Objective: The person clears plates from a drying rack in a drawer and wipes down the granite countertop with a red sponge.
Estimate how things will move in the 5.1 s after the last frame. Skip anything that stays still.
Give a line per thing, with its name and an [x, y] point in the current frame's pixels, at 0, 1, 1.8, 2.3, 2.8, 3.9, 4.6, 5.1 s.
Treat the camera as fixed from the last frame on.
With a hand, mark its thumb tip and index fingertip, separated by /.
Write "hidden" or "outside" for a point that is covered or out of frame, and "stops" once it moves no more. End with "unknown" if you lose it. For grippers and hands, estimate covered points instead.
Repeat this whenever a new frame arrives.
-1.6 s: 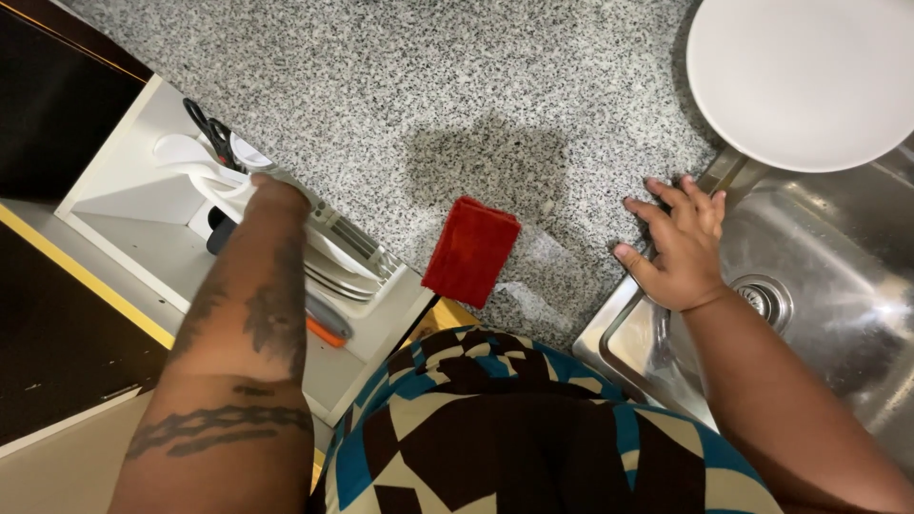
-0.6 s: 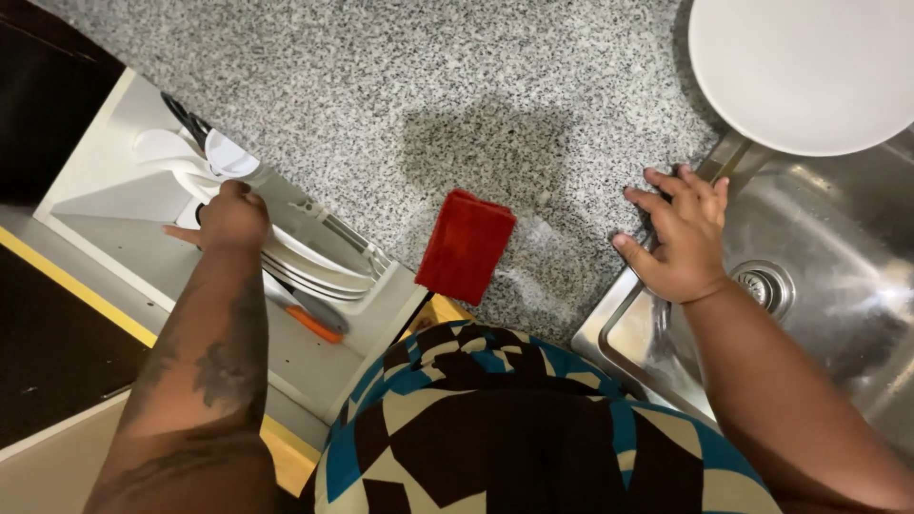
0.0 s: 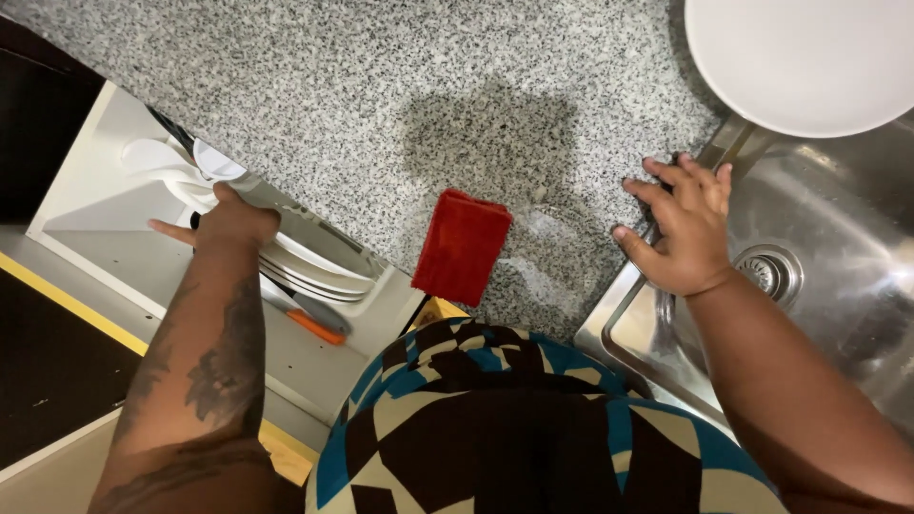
white plate: [297, 250] [298, 249] [301, 258] [325, 261] [303, 245] stops
white plate: [807, 37] [807, 37] [807, 37] [807, 37] [830, 8] outside outside outside
left hand: [264, 221]/[214, 186] [260, 221]/[233, 187] [263, 217]/[232, 187] [314, 215]/[285, 205] [292, 322]/[266, 293] [284, 350]/[288, 329] [297, 335]/[293, 311] [302, 337]/[300, 313]
right hand: [618, 232]/[627, 188] [620, 227]/[627, 185] [618, 227]/[626, 186] [646, 209]/[677, 184] [832, 88]/[857, 111] outside outside outside

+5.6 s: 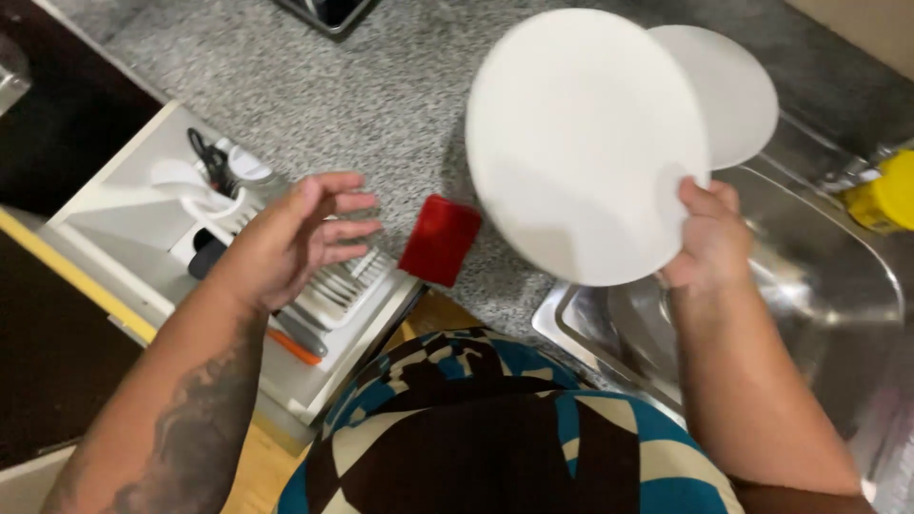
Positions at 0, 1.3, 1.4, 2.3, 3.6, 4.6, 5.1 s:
white plate: [587, 146] [295, 240] [303, 245] [318, 244] [314, 255] stops
clear jar with white lid: [253, 170] [253, 170] [253, 170] [253, 170] [253, 170] [225, 149] [224, 151]
left hand: [311, 182]/[364, 182] [256, 235]/[201, 204] [272, 237]/[222, 209] [300, 209]/[269, 192] [299, 219]/[270, 192] [270, 170]/[198, 131] [254, 165]/[203, 145]
right hand: [687, 182]/[706, 194] [461, 198]/[475, 173] [461, 197]/[473, 172] [468, 187]/[481, 177] [462, 192]/[481, 181] [638, 208]/[657, 189] [662, 229]/[679, 205]

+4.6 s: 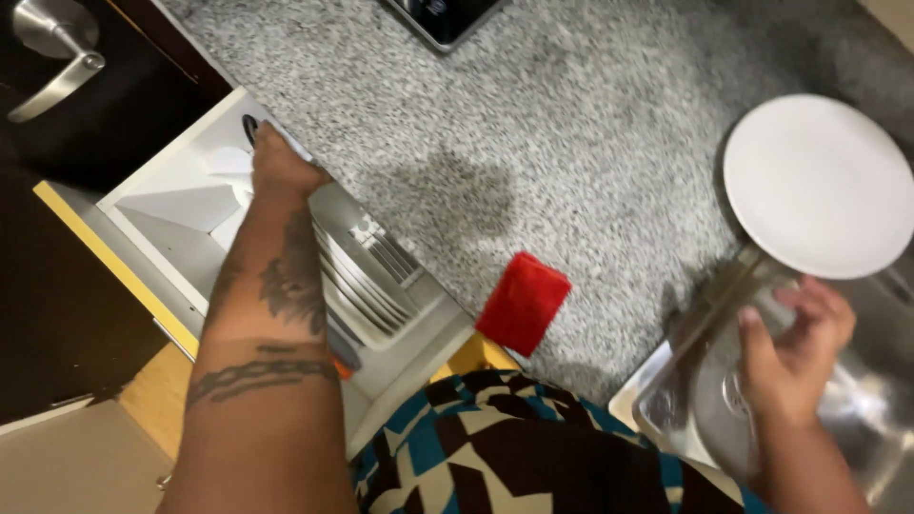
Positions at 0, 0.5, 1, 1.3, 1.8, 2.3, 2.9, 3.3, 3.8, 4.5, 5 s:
white plate: [818, 186] [818, 186] [818, 186] [818, 186] [817, 184] [819, 200] outside outside [560, 257] [273, 264] [346, 235]
clear jar with white lid: [296, 151] [294, 155] [315, 174] [305, 165] [321, 180] stops
left hand: [336, 176]/[266, 124] [323, 173]/[270, 140] [331, 202]/[312, 162] [320, 196]/[292, 136] [331, 199]/[261, 159] [287, 269]/[249, 240] [336, 348]/[324, 316] [364, 373]/[353, 338] [492, 361]/[453, 265] [210, 300]/[154, 226] [313, 222]/[284, 191]
right hand: [754, 315]/[784, 301] [764, 330]/[794, 312] [745, 326]/[767, 308] [754, 310]/[780, 291] [867, 240]/[855, 257] [832, 264]/[848, 256] [836, 398]/[839, 388] [850, 399]/[839, 376] [692, 274]/[690, 237] [608, 281]/[632, 243] [610, 274]/[631, 241]

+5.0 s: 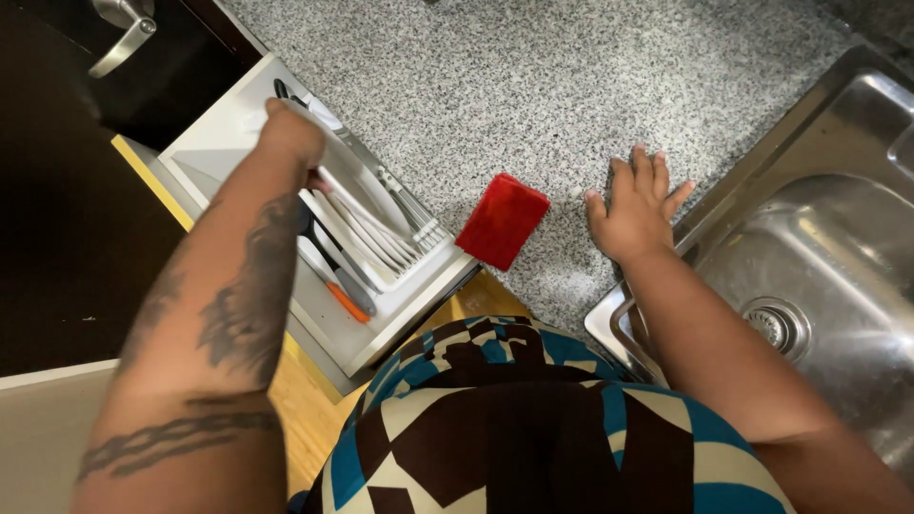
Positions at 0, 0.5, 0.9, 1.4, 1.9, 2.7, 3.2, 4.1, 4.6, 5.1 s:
white plate: [347, 168] [387, 200] [386, 209] [391, 220] [383, 215] [381, 214] [372, 217] [376, 220] [374, 197] [374, 197]
white drawer with yellow front: [307, 218] [307, 218] [307, 218] [307, 218] [307, 218] [307, 218] [307, 218] [307, 218] [308, 223] [326, 220]
left hand: [308, 143]/[286, 120] [372, 159]/[346, 142] [372, 165]/[342, 145] [365, 167]/[355, 155] [390, 183]/[373, 167] [385, 211]/[374, 194] [366, 222]/[356, 203] [377, 196]/[348, 159] [261, 265]/[183, 252] [243, 263]/[237, 274]

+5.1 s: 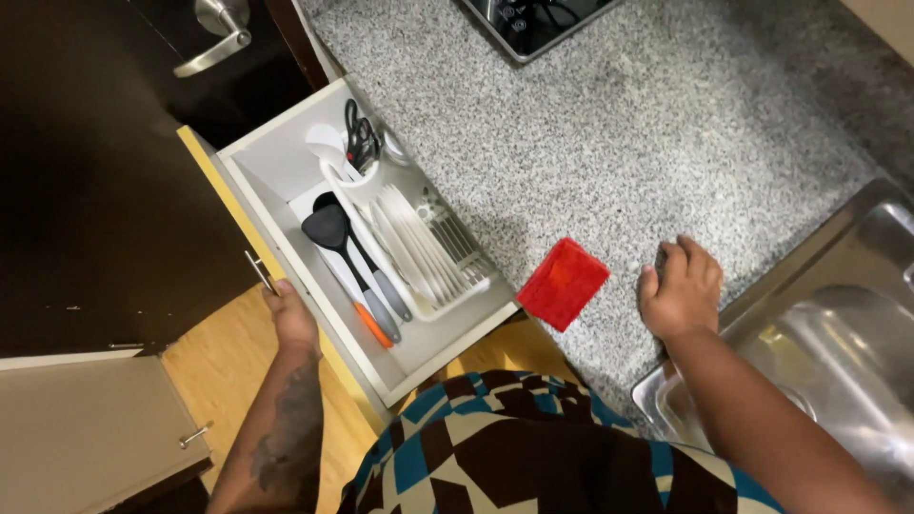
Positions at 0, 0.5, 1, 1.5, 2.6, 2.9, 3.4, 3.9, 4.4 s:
white drawer with yellow front: [354, 243] [386, 221] [392, 218] [389, 221] [363, 241] [358, 244] [367, 241] [383, 224] [390, 220]
left hand: [276, 278]/[262, 287] [343, 240]/[328, 231] [387, 250]/[336, 229] [362, 270]/[318, 237] [310, 304]/[268, 272] [304, 311]/[259, 280] [309, 307]/[266, 276] [328, 254]/[298, 251] [339, 246]/[312, 244]

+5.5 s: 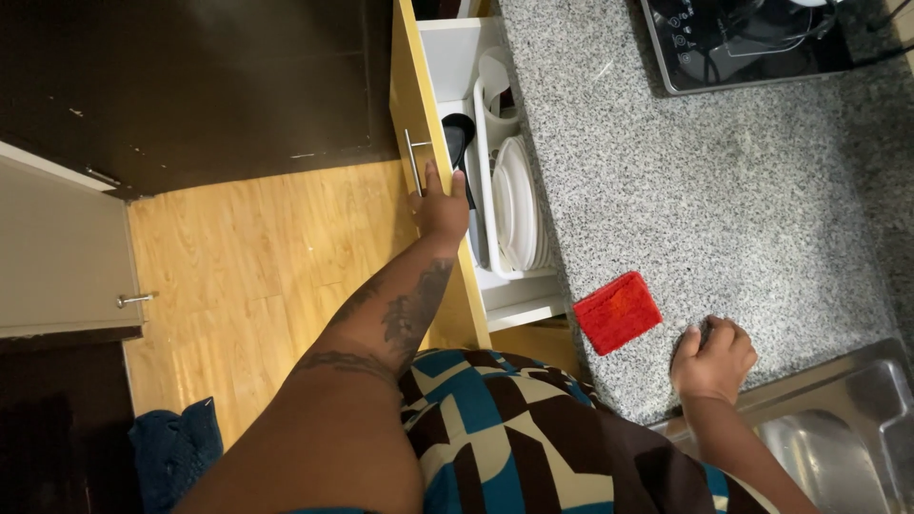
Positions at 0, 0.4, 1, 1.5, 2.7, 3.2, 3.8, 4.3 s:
white drawer with yellow front: [478, 174] [481, 174] [483, 174] [485, 174] [496, 174] [495, 174] [468, 178] [436, 174]
left hand: [455, 170]/[427, 161] [462, 170]/[433, 161] [469, 169]/[440, 161] [475, 169]/[446, 162] [478, 167]/[464, 161] [491, 204]/[462, 158] [440, 207]/[407, 157] [375, 209]/[346, 160]

